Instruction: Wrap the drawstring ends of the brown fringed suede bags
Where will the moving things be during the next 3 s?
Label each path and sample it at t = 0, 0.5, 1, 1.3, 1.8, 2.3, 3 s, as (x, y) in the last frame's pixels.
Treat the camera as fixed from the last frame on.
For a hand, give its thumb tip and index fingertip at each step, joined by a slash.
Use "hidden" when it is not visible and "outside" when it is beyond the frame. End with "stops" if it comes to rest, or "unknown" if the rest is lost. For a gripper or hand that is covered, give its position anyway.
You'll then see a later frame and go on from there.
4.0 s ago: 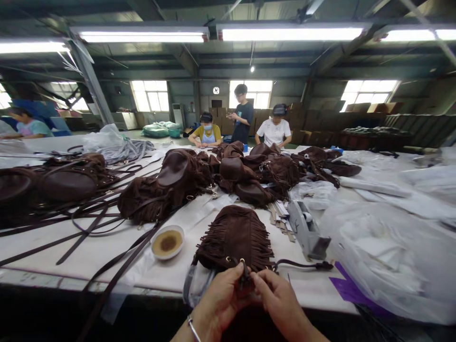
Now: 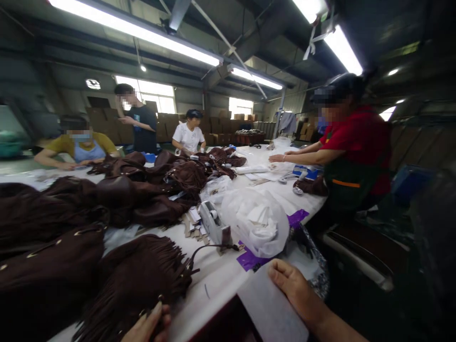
white tissue paper sheet: (271, 309) outside outside outside outside outside outside
right hand: (267, 268)/(267, 279) (172, 283)/(175, 275) (175, 333)/(172, 334) outside outside outside outside

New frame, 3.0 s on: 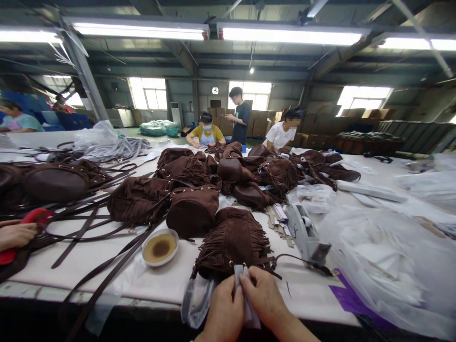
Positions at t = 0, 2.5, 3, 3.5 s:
white tissue paper sheet: (244, 294) (238, 285) (238, 282) (235, 280)
left hand: (243, 282)/(248, 282) (242, 276)/(243, 282) (239, 281)/(244, 286) (234, 283)/(235, 277)
right hand: (244, 275)/(249, 288) (331, 256)/(331, 263) (250, 288)/(252, 304) (241, 278)/(242, 285)

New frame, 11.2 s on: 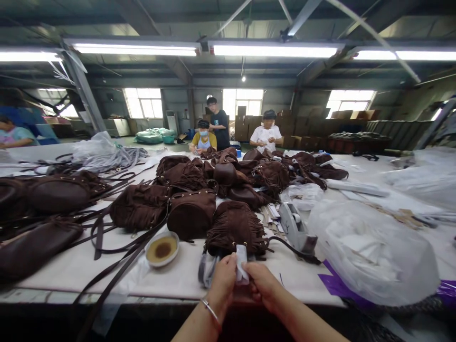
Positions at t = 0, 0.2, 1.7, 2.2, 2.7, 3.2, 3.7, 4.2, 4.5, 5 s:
left hand: (239, 252)/(241, 263) (240, 263)/(243, 272) unknown
right hand: (242, 263)/(244, 274) (240, 263)/(243, 273) (306, 222)/(307, 230) (312, 229)/(316, 234) (317, 248)/(318, 254) (235, 274)/(237, 284) (238, 275)/(238, 284) (243, 278)/(242, 275) (240, 274)/(245, 282) (255, 268)/(252, 275)

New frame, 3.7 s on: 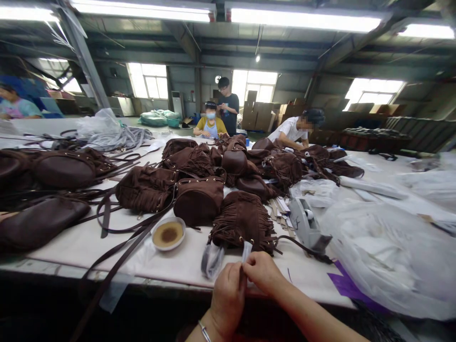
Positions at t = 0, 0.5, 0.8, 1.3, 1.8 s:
left hand: (241, 273)/(246, 271) (249, 270)/(250, 269) (249, 269)/(248, 266) (251, 259)/(248, 274) (256, 277)/(267, 269)
right hand: (247, 267)/(247, 277) (252, 271)/(251, 268) (249, 267)/(253, 274) (266, 262)/(262, 270) (298, 260)/(290, 250)

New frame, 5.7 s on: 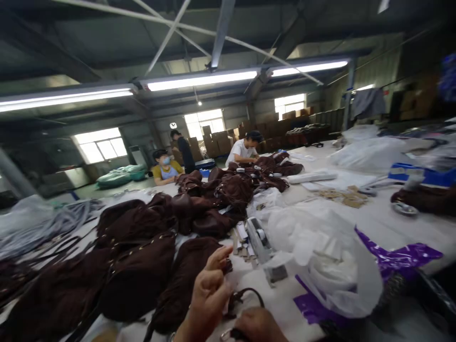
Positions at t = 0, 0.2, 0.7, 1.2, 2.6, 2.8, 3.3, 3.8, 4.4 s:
brown fringed suede bag: hidden (197, 280) (180, 297) (176, 296) (181, 295) (182, 294) (181, 295) (184, 293) (185, 294)
narrow white tissue strip: (222, 280) outside outside outside outside outside outside outside outside
left hand: (230, 284)/(219, 302) outside outside outside outside outside outside outside outside

